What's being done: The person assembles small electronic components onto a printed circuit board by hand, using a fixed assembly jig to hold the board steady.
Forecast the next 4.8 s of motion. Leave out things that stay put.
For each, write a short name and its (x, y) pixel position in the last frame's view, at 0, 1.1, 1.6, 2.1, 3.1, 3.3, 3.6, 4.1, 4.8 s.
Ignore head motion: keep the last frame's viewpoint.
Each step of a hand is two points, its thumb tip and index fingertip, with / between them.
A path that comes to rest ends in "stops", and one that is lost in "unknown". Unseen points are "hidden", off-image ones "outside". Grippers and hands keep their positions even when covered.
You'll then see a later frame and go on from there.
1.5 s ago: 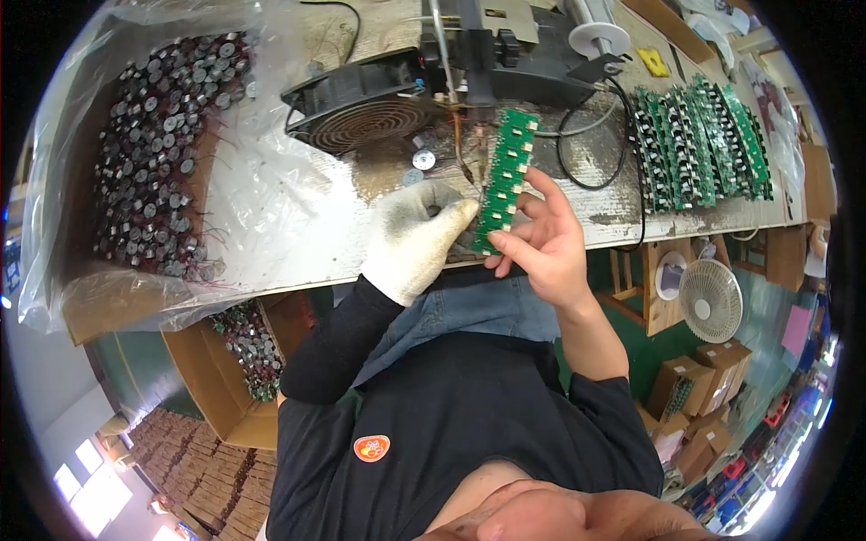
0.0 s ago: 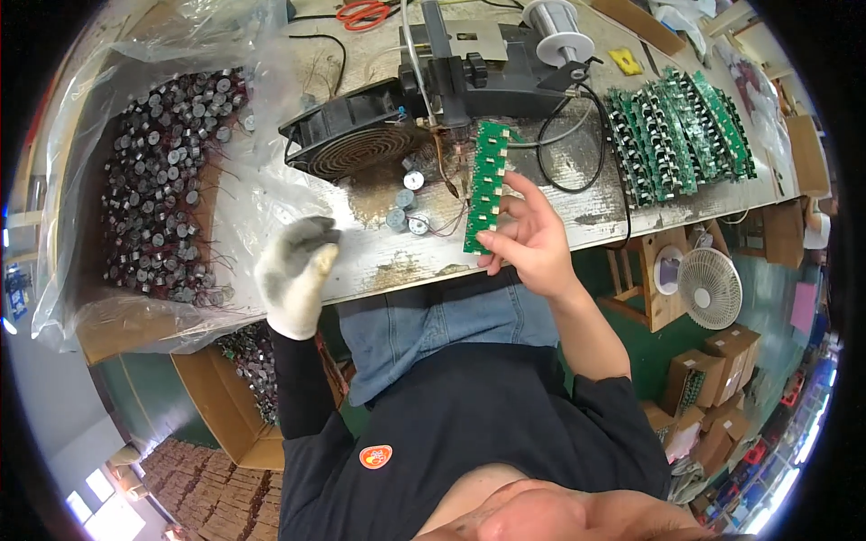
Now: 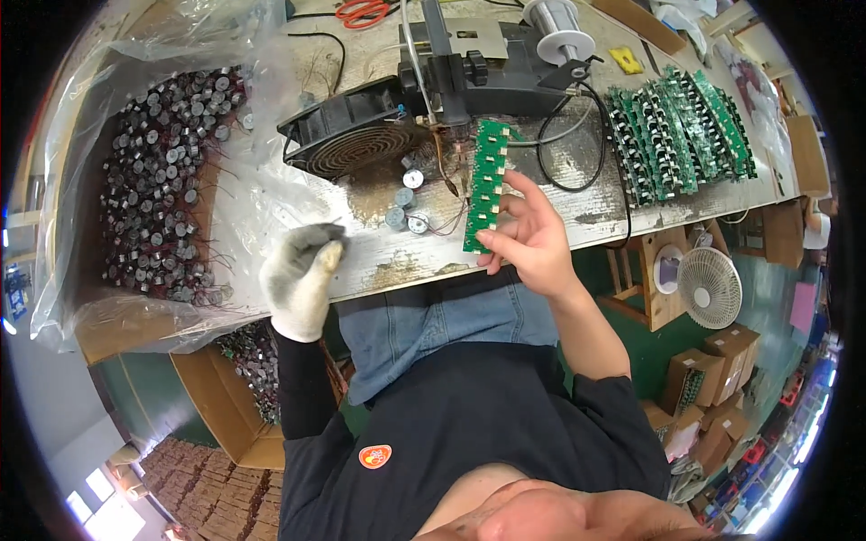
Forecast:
green circuit board strip: (486, 185) (486, 177) (483, 173) (481, 176) (489, 167) (491, 165) (490, 171) stops
left hand: (337, 243)/(327, 229) (452, 233)/(449, 232) (455, 235)/(453, 234) (458, 243)/(454, 236) (453, 220)/(451, 227) (452, 219)/(450, 225) (452, 223)/(450, 229) (449, 220)/(447, 226) (448, 216)/(445, 225)

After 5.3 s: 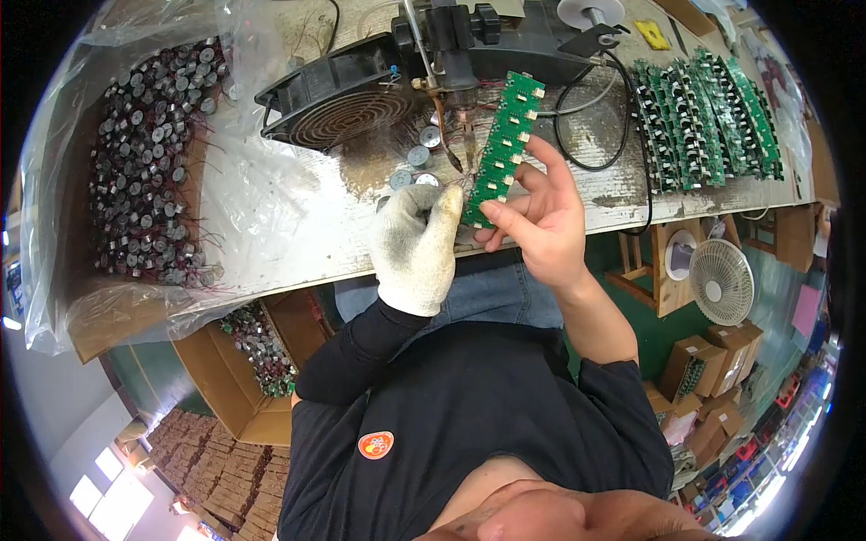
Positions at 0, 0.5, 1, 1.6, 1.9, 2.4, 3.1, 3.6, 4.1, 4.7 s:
green circuit board strip: (505, 149) (525, 139) (517, 133) (518, 133) (510, 131) stops
left hand: (452, 194)/(449, 198) (392, 229)/(391, 200) (210, 151)/(212, 137) (282, 184)/(285, 174) (378, 214)/(380, 207) (449, 208)/(449, 205) (449, 194)/(451, 195) (450, 195)/(452, 198) stops
right hand: (493, 208)/(518, 137) (509, 189)/(538, 129) (508, 178)/(532, 120) (508, 184)/(533, 124) (500, 199)/(522, 124) (497, 203)/(515, 136) (501, 193)/(518, 127) unknown

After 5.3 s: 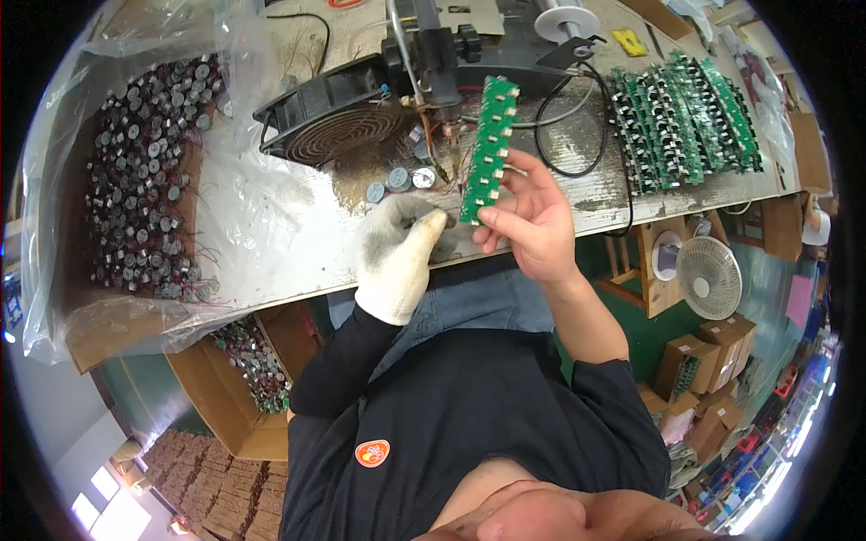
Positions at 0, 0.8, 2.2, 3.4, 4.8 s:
green circuit board strip: (489, 150) (478, 317) (215, 233) (219, 211) (191, 335)
left hand: (436, 216)/(436, 216) (485, 311)/(485, 293) (223, 245)/(221, 220) (194, 254)/(197, 230) (204, 334)/(203, 318)
right hand: (488, 214)/(497, 153) (556, 326)/(556, 286) (224, 196)/(226, 208) (205, 221)/(225, 188) (268, 317)/(237, 250)

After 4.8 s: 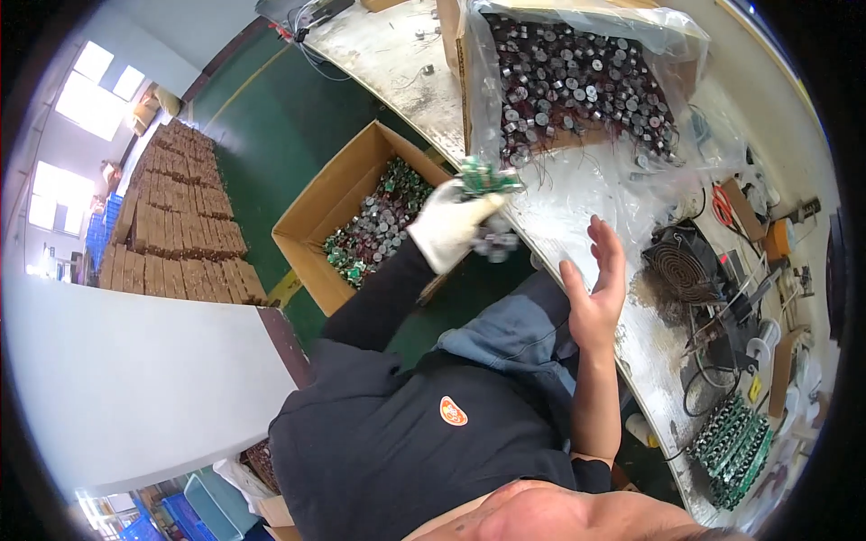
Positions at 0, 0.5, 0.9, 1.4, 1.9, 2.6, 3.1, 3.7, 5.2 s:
green circuit board strip: hidden hidden hidden hidden hidden (736, 460) (684, 423) (671, 405) (636, 385)
left hand: (501, 196)/(508, 189) (401, 208)/(390, 199) (511, 197)/(515, 178) (576, 161)/(586, 146) (598, 222)/(607, 216) (603, 261)/(606, 255) (624, 280)/(621, 279) (642, 317)/(638, 314) (650, 355)/(640, 358)
right hand: (562, 265)/(601, 223) (540, 287)/(569, 241) (543, 346)/(554, 315) (584, 389)/(598, 363) (688, 448)/(700, 445) (729, 474)/(733, 464) (678, 438)/(695, 428) (678, 404)/(681, 400) (638, 384)/(641, 384)

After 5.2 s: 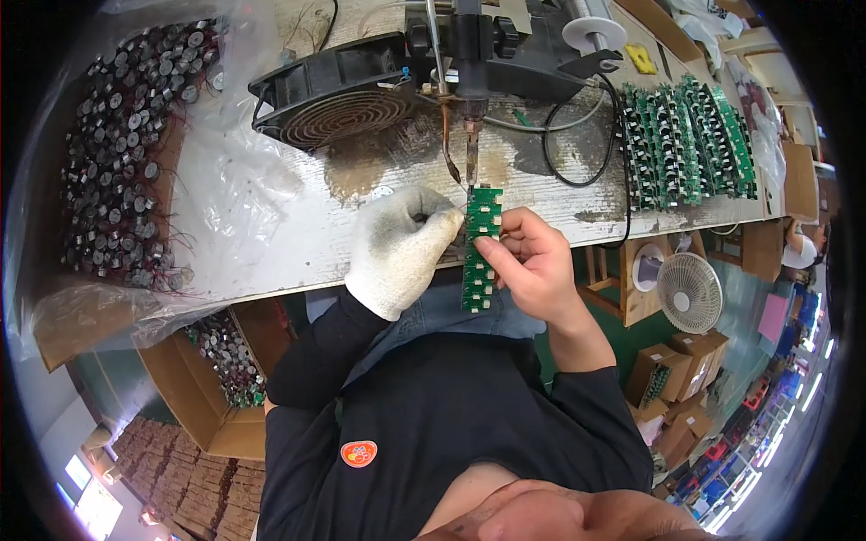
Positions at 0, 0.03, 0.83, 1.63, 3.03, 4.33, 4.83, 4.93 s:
green circuit board strip: (482, 249) (482, 249) (483, 252) (507, 205) (503, 201) (477, 229) stops
left hand: (453, 214)/(451, 221) (453, 214)/(451, 220) (455, 201)/(453, 210) (252, 171)/(233, 154) (192, 137)/(193, 128) (437, 218)/(435, 217) (444, 200)/(445, 203) (444, 198)/(445, 202)
right hand: (482, 246)/(487, 239) (482, 246)/(488, 240) (484, 249)/(487, 243) (505, 208)/(509, 180) (501, 208)/(505, 181) (478, 257)/(481, 211) stops

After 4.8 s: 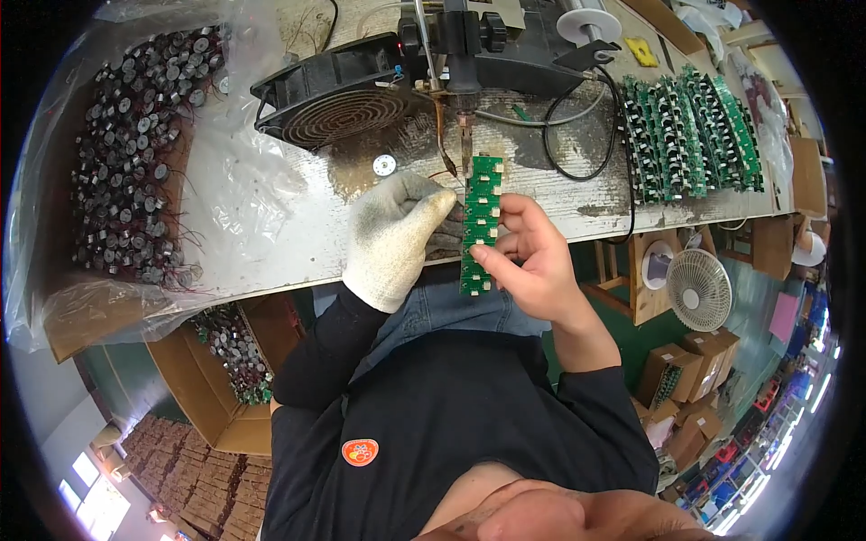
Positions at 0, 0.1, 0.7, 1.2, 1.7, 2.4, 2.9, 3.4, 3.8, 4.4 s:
green circuit board strip: (482, 225) (482, 223) (480, 226) (479, 230) (480, 230) (483, 229) (482, 224) (494, 199) stops
small round wired component: hidden hidden hidden (365, 197) (369, 194) (373, 192) (378, 187) (382, 182) stops
left hand: (445, 194)/(446, 198) (445, 193)/(446, 197) (446, 197)/(448, 203) (445, 200)/(447, 207) (451, 200)/(448, 210) (451, 200)/(450, 208) (421, 197)/(420, 195) (206, 118)/(201, 106) (241, 74)/(233, 71) (210, 131)/(208, 117)
right hand: (481, 253)/(486, 209) (482, 252)/(487, 208) (478, 255)/(485, 213) (477, 258)/(484, 215) (478, 258)/(485, 216) (479, 257)/(487, 216) (481, 247)/(489, 206) (493, 217)/(500, 179) stops

